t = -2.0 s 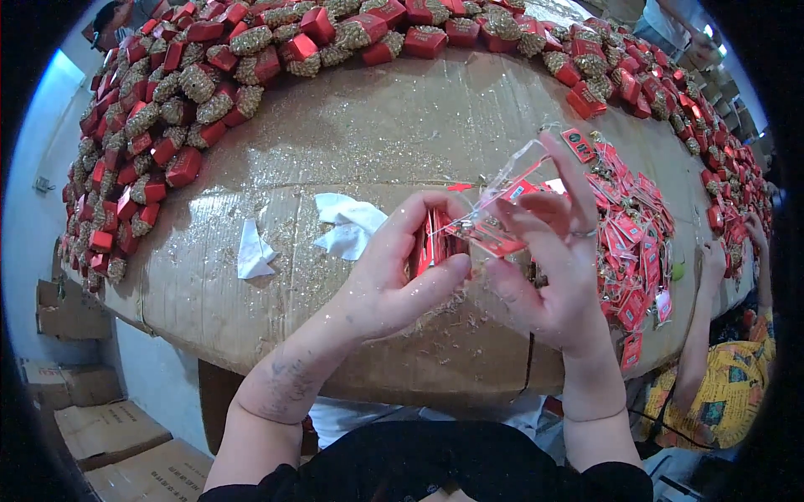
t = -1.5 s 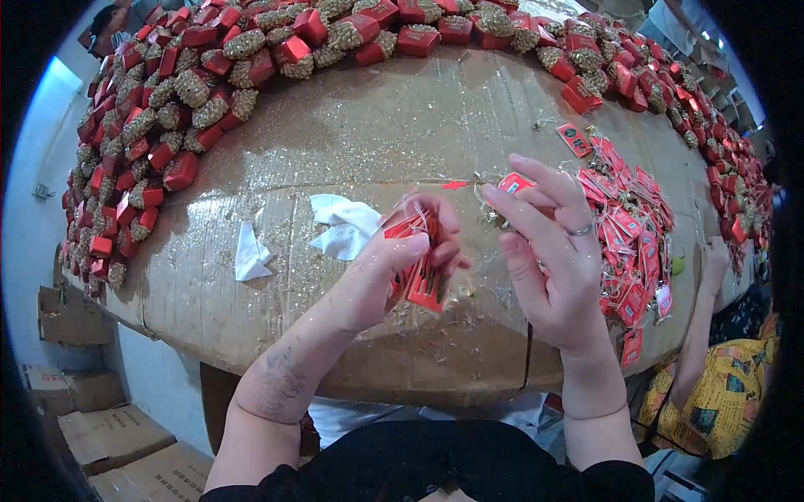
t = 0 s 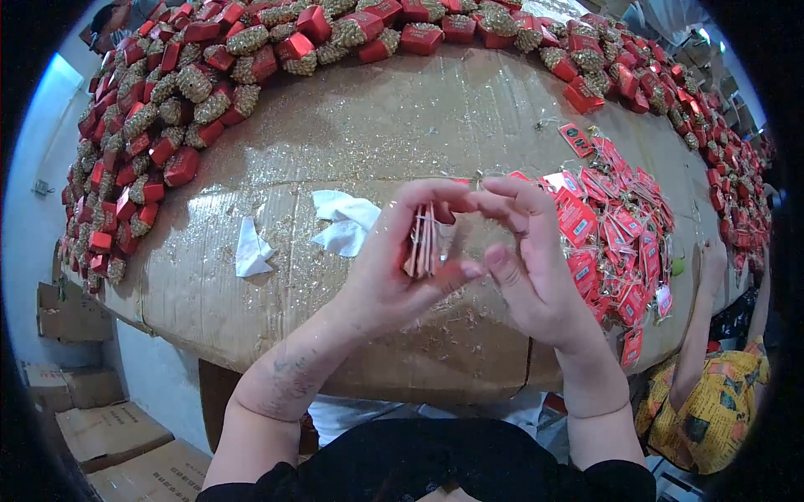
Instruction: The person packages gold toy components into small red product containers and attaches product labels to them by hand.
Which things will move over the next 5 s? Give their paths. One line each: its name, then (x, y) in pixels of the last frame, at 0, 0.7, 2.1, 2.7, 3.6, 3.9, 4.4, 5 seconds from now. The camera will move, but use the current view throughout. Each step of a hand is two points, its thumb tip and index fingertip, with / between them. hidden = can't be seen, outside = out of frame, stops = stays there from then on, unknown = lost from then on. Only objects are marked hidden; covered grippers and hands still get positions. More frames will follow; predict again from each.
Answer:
bunch of red tags with gold strings: (423, 241) (469, 260) (455, 226) (455, 150) (409, 213) (448, 199) (417, 228) (440, 231)
left hand: (484, 288)/(462, 185) (488, 308)/(473, 170) (473, 234)/(465, 199) (405, 157)/(479, 202) (380, 163)/(422, 164) (404, 166)/(451, 164) (378, 166)/(409, 165) (392, 180)/(457, 173)
right hand: (480, 253)/(487, 181) (507, 253)/(511, 237) (475, 230)/(476, 203) (499, 172)/(489, 150) (429, 223)/(431, 208) (463, 203)/(460, 214) (424, 245)/(429, 246) (447, 220)/(439, 217)

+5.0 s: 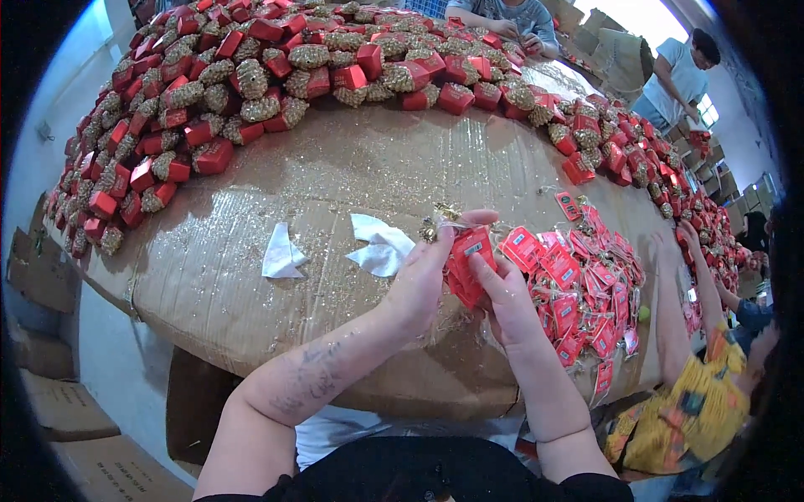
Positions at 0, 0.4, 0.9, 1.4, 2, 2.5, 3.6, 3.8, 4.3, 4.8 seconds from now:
bunch of red tags with gold strings: (467, 264) (476, 270) (494, 255) (471, 271) (455, 244) (454, 290) (444, 286) (440, 287) (450, 289) (442, 284)
left hand: (442, 216)/(487, 220) (440, 211)/(487, 219) (459, 225)/(495, 249) (449, 219)/(486, 226) (464, 246)/(473, 236) (472, 243)/(479, 258) (454, 230)/(462, 253) (446, 229)/(456, 252) (459, 235)/(469, 257) (445, 220)/(459, 246)
right hand: (476, 255)/(462, 254) (476, 261)/(463, 261) (496, 246)/(485, 250) (480, 260)/(465, 272) (475, 276)/(500, 227) (518, 192)/(515, 180) (544, 156)/(543, 128) (553, 150)/(554, 139) (525, 93)/(534, 85) (391, 83)/(403, 67)

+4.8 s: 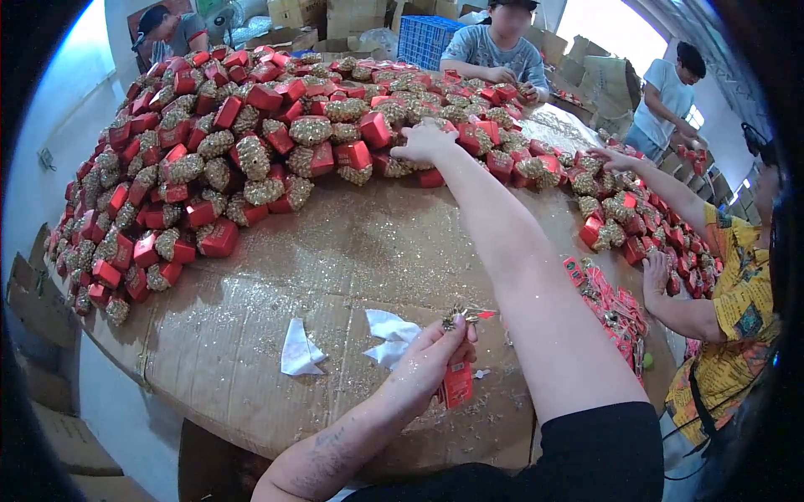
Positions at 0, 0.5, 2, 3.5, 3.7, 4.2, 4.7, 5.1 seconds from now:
bunch of red tags with gold strings: (457, 374) (464, 371) (417, 337) hidden hidden (551, 419) (556, 445) (537, 426)
larger crumpled white cloth: (391, 338) (391, 338) (391, 338) (391, 338) (391, 338) (391, 338) (416, 346) (417, 343)
small triangular white cloth: (300, 351) (300, 351) (300, 351) (300, 351) (300, 351) (300, 351) (391, 346) (338, 337)
red and gold fries ornament: hidden hidden hidden hidden hidden (253, 315) (400, 303) (421, 300)
red and gold fries ornament: hidden hidden hidden hidden hidden (299, 277) (464, 280) (540, 275)
left hand: (458, 315)/(472, 337) (465, 314)/(478, 334) (411, 284)/(431, 305) (95, 273)/(96, 274) (114, 268)/(117, 260) (214, 220)/(190, 219) (385, 164)/(357, 153) (508, 181)/(487, 146)
right hand: (392, 154)/(403, 134) (528, 186)/(534, 183) (501, 223)/(504, 204) (600, 362)/(599, 376) (589, 363)/(589, 379) (555, 384)/(557, 398) (560, 415)/(556, 434) (532, 422)/(530, 439)

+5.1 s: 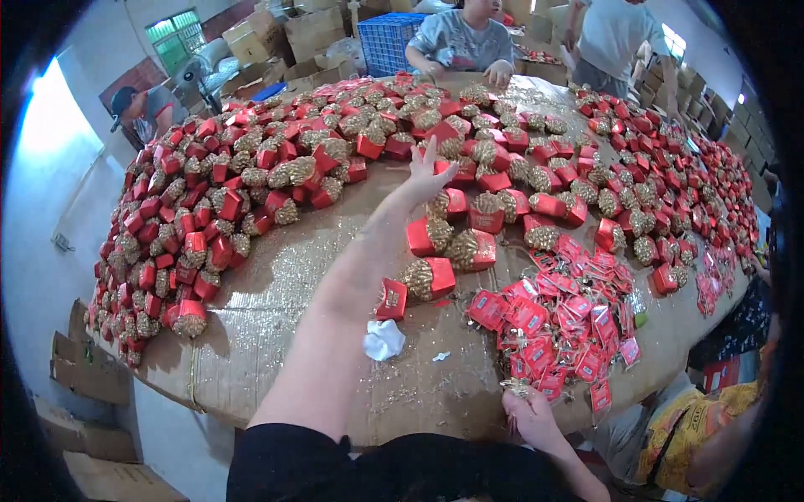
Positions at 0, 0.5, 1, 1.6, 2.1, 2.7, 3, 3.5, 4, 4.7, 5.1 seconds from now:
bunch of red tags with gold strings: (515, 399) (483, 427) (481, 428) (520, 403) (524, 402) (528, 401) (516, 398) (512, 396) (505, 400) (491, 408) (495, 410)
small triangular white cloth: (374, 341) (374, 341) (374, 341) (374, 341) (374, 341) (374, 341) (374, 341) (374, 341) (343, 385) (375, 372) (375, 372)
red and gold fries ornament: (389, 299) (416, 259) hidden hidden hidden hidden hidden hidden hidden hidden hidden
red and gold fries ornament: (428, 279) (428, 279) (575, 252) hidden hidden hidden hidden hidden hidden hidden hidden
red and gold fries ornament: hidden hidden hidden hidden hidden hidden hidden hidden (369, 323) (365, 338) (362, 349)
left hand: (460, 171)/(436, 142) (454, 282)/(444, 227) (567, 218)/(555, 177) (306, 215)/(294, 185) (133, 356)/(132, 366) (138, 319)/(137, 315) (138, 316)/(136, 316) (167, 302)/(159, 305) (225, 258)/(213, 267) (330, 185)/(318, 180) (354, 268)/(346, 234)
right hand: (510, 396)/(510, 411) (485, 432)/(490, 419) (484, 432)/(490, 421) (510, 409)/(513, 407) (521, 404)/(526, 395) (522, 397)/(527, 393) (508, 397)/(518, 391) (507, 396)/(514, 392) (500, 408)/(507, 400) (493, 415)/(498, 405) (494, 415)/(499, 407)

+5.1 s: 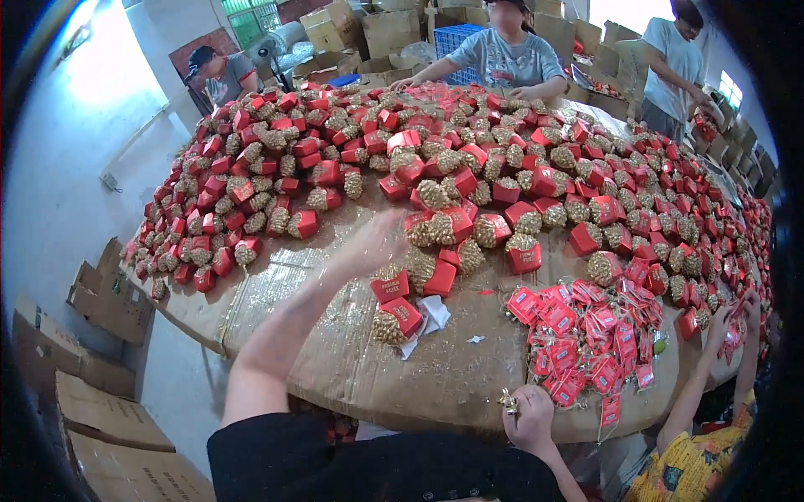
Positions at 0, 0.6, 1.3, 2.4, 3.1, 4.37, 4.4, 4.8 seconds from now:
bunch of red tags with gold strings: (509, 402) (501, 400) (503, 400) (489, 399) (515, 402) hidden hidden hidden
larger crumpled white cloth: (433, 312) (446, 275) (533, 279) hidden (569, 269) hidden hidden hidden
small triangular white cloth: (412, 339) (427, 304) (513, 307) hidden hidden hidden hidden hidden
red and gold fries ornament: (397, 323) (421, 277) (512, 280) hidden hidden hidden hidden hidden
red and gold fries ornament: hidden hidden hidden hidden hidden (420, 321) (419, 321) (392, 324)
left hand: (406, 246)/(403, 215) (437, 278)/(428, 244) (507, 271)/(510, 233) (597, 265)/(603, 217) (223, 233)/(201, 234) (450, 193)/(434, 173) (453, 192)/(438, 173) (479, 175)/(487, 170)
right hand: (507, 407)/(513, 400) (500, 407)/(508, 399) (499, 409)/(508, 398) (494, 408)/(502, 397) (513, 405)/(518, 397) (494, 309)/(516, 280) stops

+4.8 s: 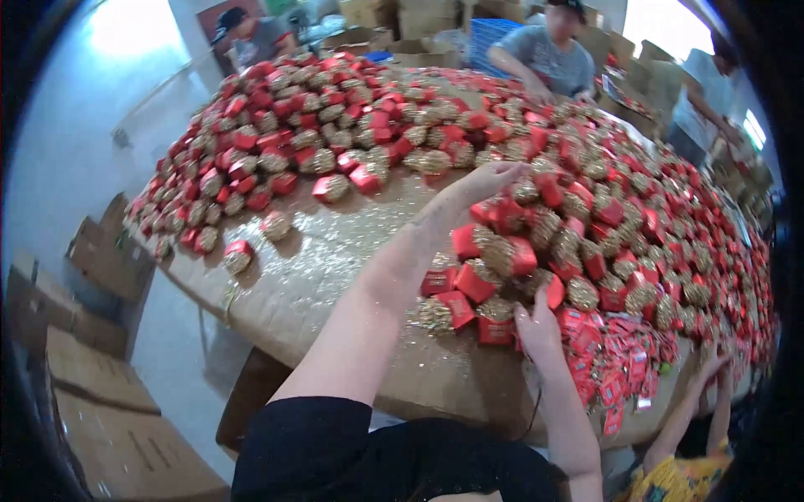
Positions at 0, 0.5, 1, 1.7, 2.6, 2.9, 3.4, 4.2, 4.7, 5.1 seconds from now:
bunch of red tags with gold strings: hidden hidden hidden hidden hidden hidden hidden (598, 348) (552, 346) (526, 343)
red and gold fries ornament: (237, 256) (238, 252) (436, 188) hidden hidden hidden hidden hidden hidden hidden
left hand: (524, 172)/(529, 168) (258, 228)/(248, 224) (464, 193)/(447, 171) (231, 176)/(234, 167) (462, 145)/(464, 138) (531, 159)/(527, 155) (468, 151)/(472, 141) (359, 181)/(349, 175) (539, 312)/(552, 297) (515, 292)/(513, 301)
right hand: (521, 308)/(546, 284) (533, 307)/(560, 277) (434, 342)/(434, 301) (481, 313)/(482, 289) (467, 301)/(471, 280) (468, 304)/(475, 270) (495, 273)/(519, 243) (630, 312)/(609, 308) (551, 313)/(543, 295) (521, 308)/(531, 276)

